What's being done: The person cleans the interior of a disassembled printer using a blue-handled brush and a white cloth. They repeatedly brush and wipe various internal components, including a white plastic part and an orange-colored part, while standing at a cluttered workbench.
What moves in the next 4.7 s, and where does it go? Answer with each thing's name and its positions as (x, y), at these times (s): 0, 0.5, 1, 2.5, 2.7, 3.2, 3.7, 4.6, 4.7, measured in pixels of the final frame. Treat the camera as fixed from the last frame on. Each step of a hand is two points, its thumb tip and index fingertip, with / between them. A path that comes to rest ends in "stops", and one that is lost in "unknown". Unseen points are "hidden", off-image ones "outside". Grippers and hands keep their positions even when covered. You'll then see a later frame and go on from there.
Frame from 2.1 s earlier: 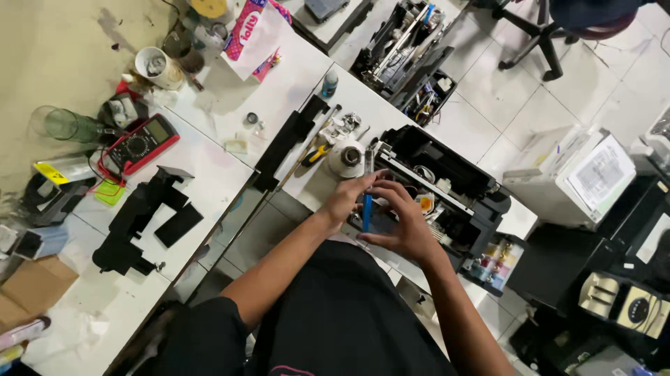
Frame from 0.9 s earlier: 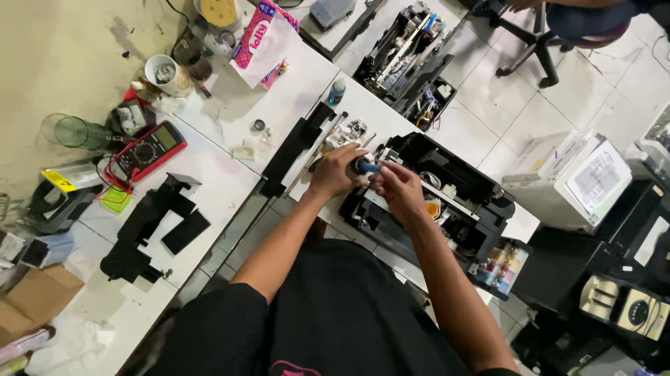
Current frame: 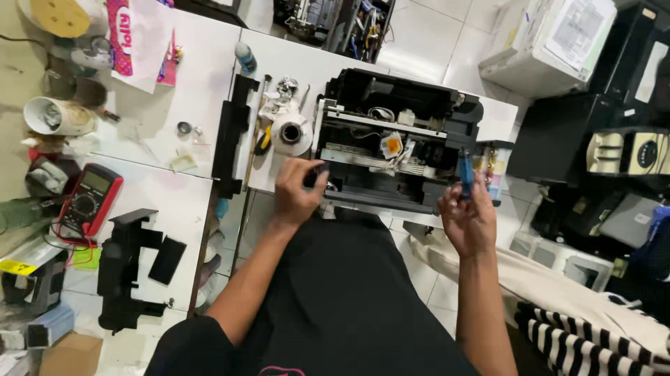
syringe with blue plunger: (466, 173) (487, 199) (490, 194) (444, 199) (440, 193) (434, 185) (378, 106) (373, 104) (371, 94)
crumpled ink-stained white tissue: (281, 100) (281, 100) (281, 100) (281, 100) (281, 100) (281, 100) (281, 100) (303, 79) (314, 67)
white and orange ink damper: (393, 146) (395, 147) (403, 152) (403, 170) (405, 166) (397, 167) hidden hidden hidden
left hand: (329, 173)/(324, 164) (393, 161)/(389, 135) (395, 159)/(402, 142) (405, 178)/(396, 168) (406, 171)/(398, 164) (404, 180)/(390, 163) (286, 76)/(287, 67) (299, 65)/(295, 59) (308, 51)/(307, 45)
right hand: (476, 184)/(472, 172) (491, 212)/(486, 198) (499, 211)/(497, 196) (449, 205)/(448, 194) (444, 198)/(442, 190) (441, 190)/(435, 186) (386, 109)/(378, 100) (383, 110)/(377, 100) (382, 104)/(374, 93)

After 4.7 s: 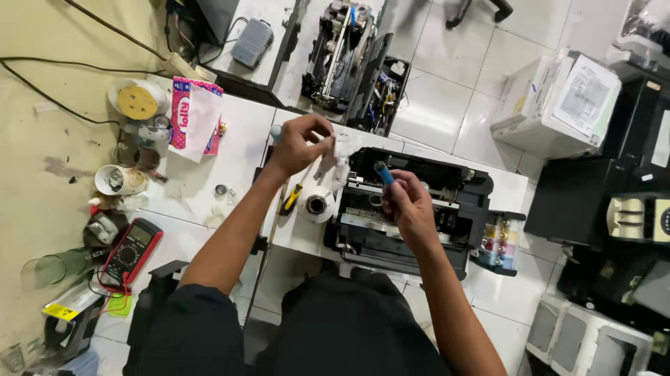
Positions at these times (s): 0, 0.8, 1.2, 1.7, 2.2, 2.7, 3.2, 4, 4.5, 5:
syringe with blue plunger: (385, 175) (457, 242) (497, 266) (482, 215) (492, 211) (470, 221) (484, 226) (457, 241) (456, 256) (445, 255)
crumpled ink-stained white tissue: (337, 151) (441, 247) (478, 267) (467, 214) (466, 198) (449, 214) (316, 145) (314, 161) stops
white and orange ink damper: hidden hidden (431, 255) (431, 255) (431, 255) (431, 255) (431, 255) (433, 241) (434, 237) (427, 238)
left hand: (332, 139)/(332, 134) (464, 216)/(458, 224) (498, 239)/(496, 238) (489, 192)/(486, 190) (482, 188)/(478, 176) (477, 196)/(480, 189) (318, 140)/(322, 134) (421, 244)/(406, 241) (410, 231)/(402, 235) (405, 236)/(403, 235)
right hand: (396, 184)/(388, 174) (466, 246)/(453, 231) (488, 268)/(502, 258) (490, 223)/(481, 215) (488, 211)/(496, 207) (479, 224)/(471, 224) (488, 227)/(487, 220) (460, 247)/(463, 242) (456, 258)/(455, 248) (445, 258)/(443, 247)

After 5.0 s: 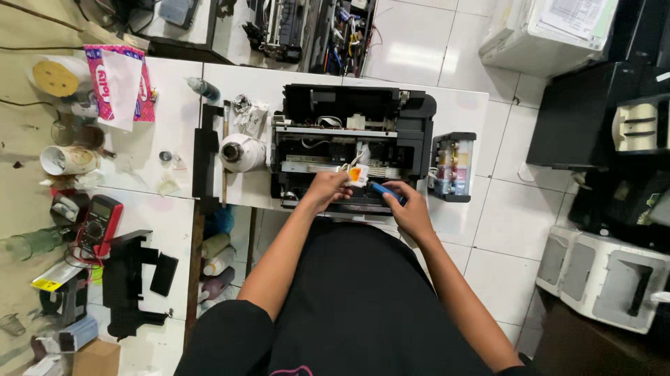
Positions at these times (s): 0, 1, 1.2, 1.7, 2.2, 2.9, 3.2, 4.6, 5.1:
right hand: (384, 194)/(382, 183) (374, 201)/(372, 189) (386, 193)/(390, 177) (400, 193)/(402, 186) (396, 189)/(408, 192) (403, 186)/(429, 195) stops

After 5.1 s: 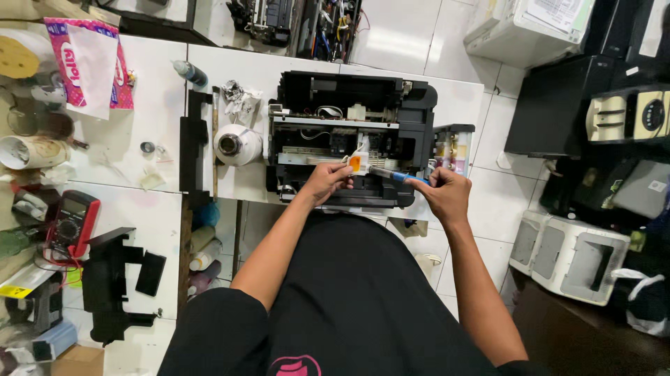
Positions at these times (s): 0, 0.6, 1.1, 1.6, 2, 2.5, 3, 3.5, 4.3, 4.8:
syringe with blue plunger: (399, 176) (397, 177) (392, 181) (394, 180) (394, 181) (394, 184) (393, 179) (395, 187) (422, 164) (352, 174)
left hand: (353, 168)/(355, 165) (352, 168)/(354, 165) (347, 169)/(349, 167) (350, 168)/(351, 165) (349, 171)/(351, 167) (351, 171)/(354, 167) (349, 165)/(350, 161) (354, 160)/(352, 161) (348, 156)/(340, 148) (345, 152)/(345, 159)
right hand: (409, 181)/(434, 190) (406, 181)/(432, 191) (400, 186)/(424, 196) (404, 187)/(427, 197) (405, 185)/(429, 193) (405, 183)/(427, 194) (404, 182)/(427, 192) (400, 196)/(418, 210) (428, 176)/(441, 195) (351, 201)/(364, 182)

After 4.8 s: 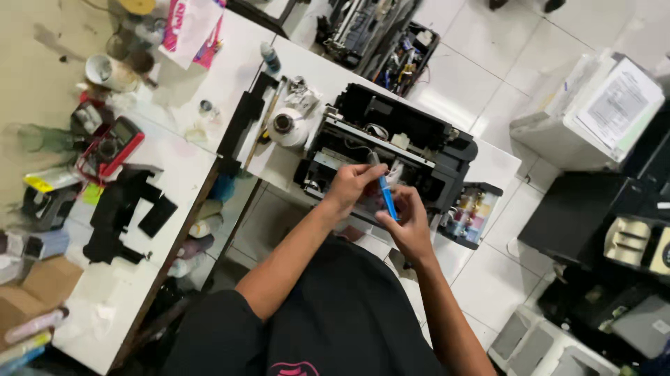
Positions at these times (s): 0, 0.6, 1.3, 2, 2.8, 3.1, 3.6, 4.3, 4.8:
syringe with blue plunger: (384, 190) (290, 150) (291, 133) (337, 123) (373, 135) (345, 99) (354, 117) (366, 147) (365, 145)
crumpled ink-stained white tissue: (300, 98) (300, 98) (300, 98) (300, 98) (302, 88) (293, 67) (307, 119) (317, 152) (313, 149)
left hand: (385, 169)/(382, 176) (283, 123)/(303, 137) (286, 117)/(292, 138) (269, 81)/(270, 93) (306, 85)/(305, 78) (295, 61)/(292, 44) (312, 107)/(313, 80) (335, 120)/(346, 104) (332, 130)/(343, 106)
right hand: (376, 212)/(394, 199) (275, 173)/(278, 135) (281, 136)/(291, 128) (361, 126)/(358, 122) (384, 139)/(385, 134) (361, 108)/(356, 95) (364, 131)/(366, 108) (377, 161)/(366, 138) (367, 151)/(359, 124)

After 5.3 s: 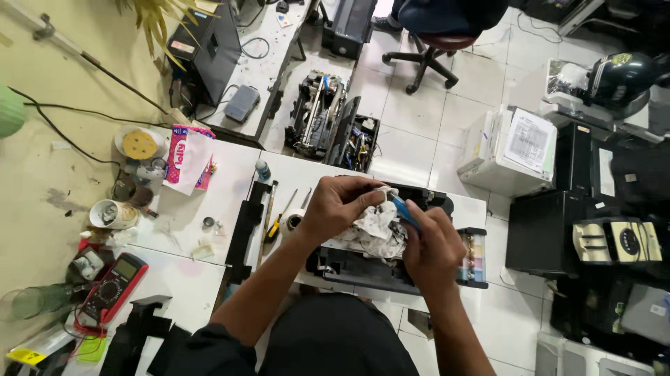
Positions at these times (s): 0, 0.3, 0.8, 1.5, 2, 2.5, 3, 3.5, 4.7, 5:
syringe with blue plunger: (404, 210) (398, 211) (399, 204) (419, 206) (462, 233) (453, 260) (442, 268) (394, 233) (427, 244) (407, 257)
crumpled ink-stained white tissue: (379, 227) (376, 226) (378, 215) (309, 177) (305, 189) (305, 189) (305, 189) hidden (292, 173) (294, 182)
left hand: (385, 195)/(387, 187) (383, 194)/(385, 187) (387, 197)/(386, 179) (312, 170)/(313, 162) (301, 160)/(302, 156) (391, 261)/(384, 253) (386, 269)/(376, 258) (328, 169)/(325, 168) (292, 179)/(292, 162) (296, 183)/(292, 171)
right hand: (405, 218)/(405, 199) (409, 222)/(396, 205) (412, 214)/(398, 196) (420, 210)/(419, 196) (466, 240)/(465, 229) (448, 267)/(458, 259) (433, 269)/(436, 265) (377, 232)/(385, 246) (417, 239)/(416, 232) (394, 264)/(395, 240)

